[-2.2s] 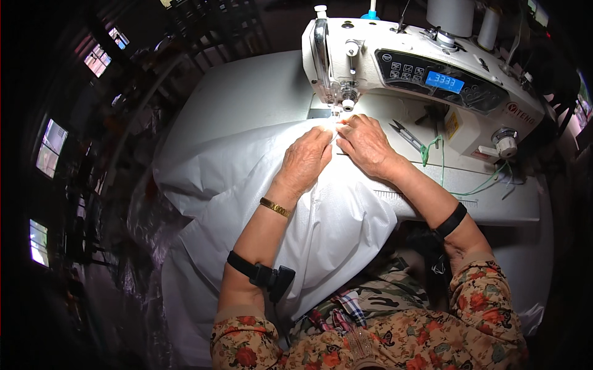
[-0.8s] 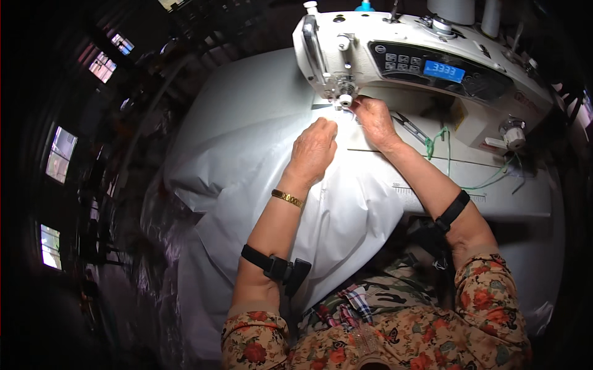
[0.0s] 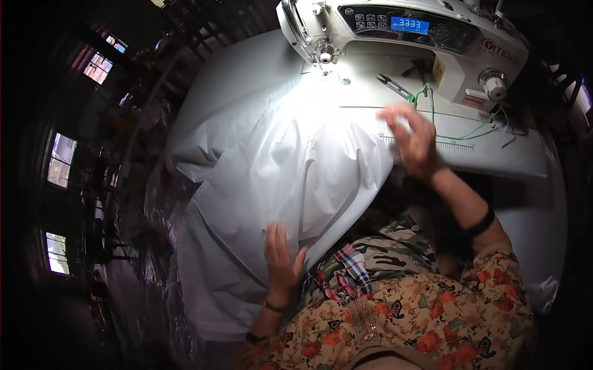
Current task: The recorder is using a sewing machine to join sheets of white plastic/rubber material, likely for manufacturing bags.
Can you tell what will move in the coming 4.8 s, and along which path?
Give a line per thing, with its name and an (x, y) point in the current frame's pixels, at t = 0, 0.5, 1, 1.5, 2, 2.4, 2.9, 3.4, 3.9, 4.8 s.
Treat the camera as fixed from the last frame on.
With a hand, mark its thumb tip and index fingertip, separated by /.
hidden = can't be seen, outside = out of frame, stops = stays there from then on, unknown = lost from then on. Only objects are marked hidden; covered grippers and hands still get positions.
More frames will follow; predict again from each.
white plastic sheeting: (269, 180) (271, 180) (238, 206) (248, 184) (237, 202) (227, 187) (257, 191) (257, 203) (257, 203) (268, 215)
left hand: (306, 250)/(286, 226) (252, 296)/(254, 288) (144, 262)/(137, 253) (272, 283)/(274, 277) (115, 310)/(107, 309) (110, 220)/(96, 215) (318, 302)/(303, 275) (296, 265)/(281, 248) (290, 267)/(291, 253) (182, 230)/(192, 227)
right hand: (387, 124)/(385, 119) (363, 231)/(371, 232) (306, 239)/(297, 230) (299, 239)/(279, 235) (323, 242)/(309, 229) (310, 240)/(304, 239) (299, 252)/(293, 253) (309, 260)/(303, 263) (321, 244)/(318, 249) (340, 275)/(331, 265)

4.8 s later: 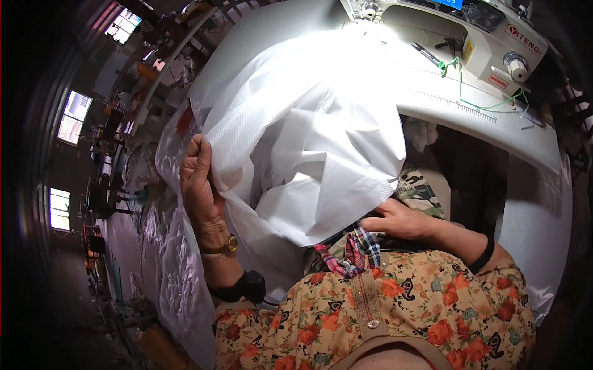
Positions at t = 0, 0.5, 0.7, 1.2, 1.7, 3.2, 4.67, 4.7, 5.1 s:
white plastic sheeting: (296, 139) (299, 138) (304, 140) (303, 140) (293, 145) (308, 132) (317, 140) (316, 141) (300, 142)
left hand: (201, 143)/(212, 141) (192, 133)/(203, 128) (195, 127)/(207, 128) (204, 130)/(216, 133) (205, 132)/(215, 133) (215, 142)/(227, 149) (324, 216)/(326, 219) (323, 216)/(325, 219) (300, 203)/(303, 207)
right hand: (359, 218)/(348, 211) (404, 212)/(399, 199) (440, 207)/(451, 204) (379, 189)/(377, 189) (319, 141)/(311, 126) (342, 154)/(335, 151) (335, 255)/(333, 246) (339, 254)/(335, 245) (442, 176)/(445, 174)

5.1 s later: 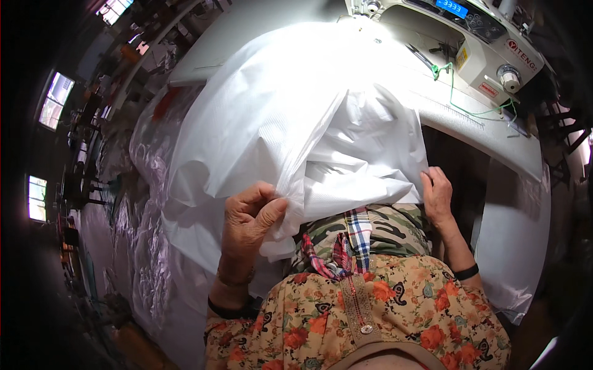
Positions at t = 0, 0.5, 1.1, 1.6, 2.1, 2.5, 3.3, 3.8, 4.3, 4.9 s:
white plastic sheeting: (283, 134) (263, 142) (260, 145) (263, 145) (234, 100) (232, 132) (232, 158) (232, 161) (237, 155) (241, 135)
left hand: (283, 198)/(285, 202) (327, 209)/(321, 209) (344, 228)/(342, 224) (309, 212)/(309, 219) (211, 167)/(222, 151) (274, 215)/(275, 211) (293, 204)/(289, 188) (289, 192)/(285, 189) (288, 197)/(291, 182) (274, 187)/(283, 178)
right hand: (424, 176)/(426, 174) (369, 217)/(384, 213) (354, 244)/(364, 238) (330, 249)/(329, 236) (205, 138)/(197, 132) (304, 184)/(291, 172) (301, 176)/(299, 166) (305, 178)/(304, 169) (299, 168)/(304, 161) (318, 129)/(329, 115)

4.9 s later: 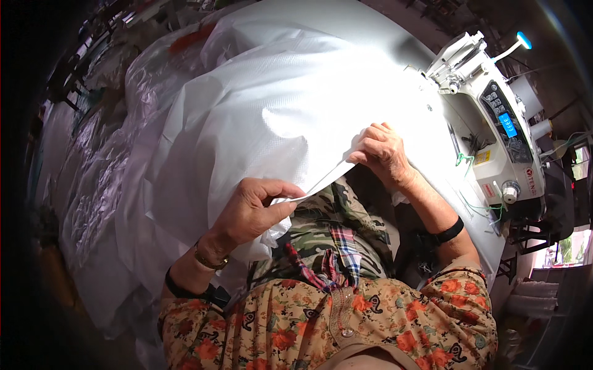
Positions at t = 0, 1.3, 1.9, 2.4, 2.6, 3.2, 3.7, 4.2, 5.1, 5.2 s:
white plastic sheeting: (273, 129) (312, 120) (315, 107) (315, 95) (309, 89) (307, 78) (301, 93) (261, 86) (300, 57) (286, 59)
left hand: (292, 205)/(304, 199) (304, 254)/(314, 246) (322, 218)/(324, 213) (365, 165)/(360, 163) (384, 142)/(376, 141) (408, 104)/(401, 105) (282, 229)/(284, 214) (89, 132)/(82, 126) unknown
right hand: (348, 162)/(363, 154) (388, 120)/(404, 115) (390, 122)/(405, 108) (389, 128)/(406, 107) (395, 125)/(405, 107) (410, 118)/(412, 98) (407, 123)/(416, 104) (365, 170)/(364, 156) (339, 142)/(319, 155) (338, 153)/(323, 168)

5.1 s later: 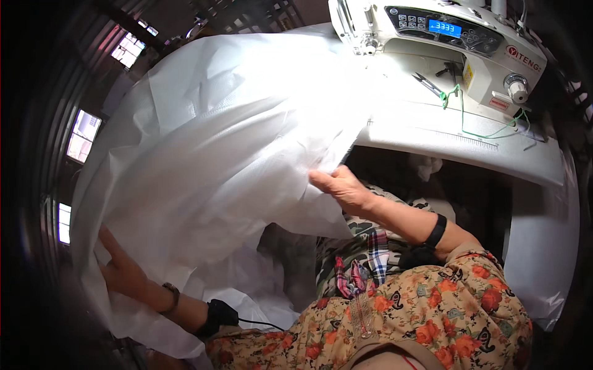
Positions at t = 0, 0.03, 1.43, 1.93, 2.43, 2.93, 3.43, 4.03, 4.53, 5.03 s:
white plastic sheeting: (227, 153) (220, 161) (299, 167) (289, 172) (294, 170) (305, 190) (306, 196) (291, 202) (282, 217) (291, 219)
left hand: (97, 233)/(86, 236) (98, 234)/(88, 237) (311, 237)/(312, 235) (205, 254)/(211, 240) (207, 235)/(218, 228) (293, 260)/(271, 241) (282, 272)/(278, 263) (292, 272)/(284, 265) (291, 277)/(298, 276) (299, 282)/(305, 287)
right hand: (308, 172)/(305, 188) (311, 181)/(313, 196) (353, 202)/(361, 198) (346, 145)/(343, 150) (335, 184)/(333, 186) (379, 235)/(379, 203) (382, 247)/(380, 249) (330, 287)/(340, 281) (309, 295)/(318, 284) (314, 323)/(307, 309)

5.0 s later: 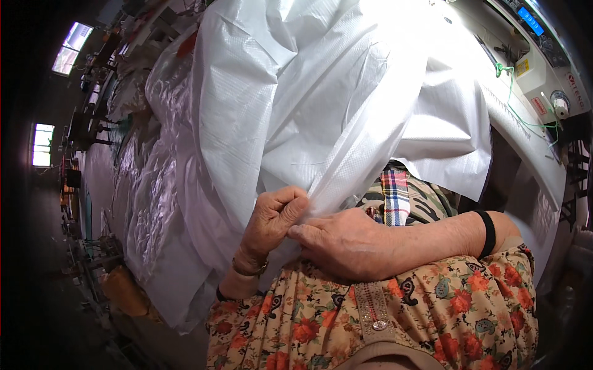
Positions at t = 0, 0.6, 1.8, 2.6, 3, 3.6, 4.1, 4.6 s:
white plastic sheeting: (320, 111) (312, 107) (315, 104) (345, 100) (303, 96) (282, 102) (298, 90) (332, 4)
left hand: (305, 198)/(308, 207) (300, 181)/(303, 191) (290, 178)/(292, 180) (281, 185)/(288, 200) (302, 201)/(318, 186) (314, 207)/(336, 177) (324, 158)/(323, 169) (319, 79)/(316, 78)
right hand: (311, 259)/(306, 238) (346, 218)/(347, 209) (334, 199)/(331, 205) (468, 194)/(470, 188) (403, 190)/(406, 184) (361, 187)/(349, 178) (339, 205)/(325, 189) (313, 66)/(299, 56)

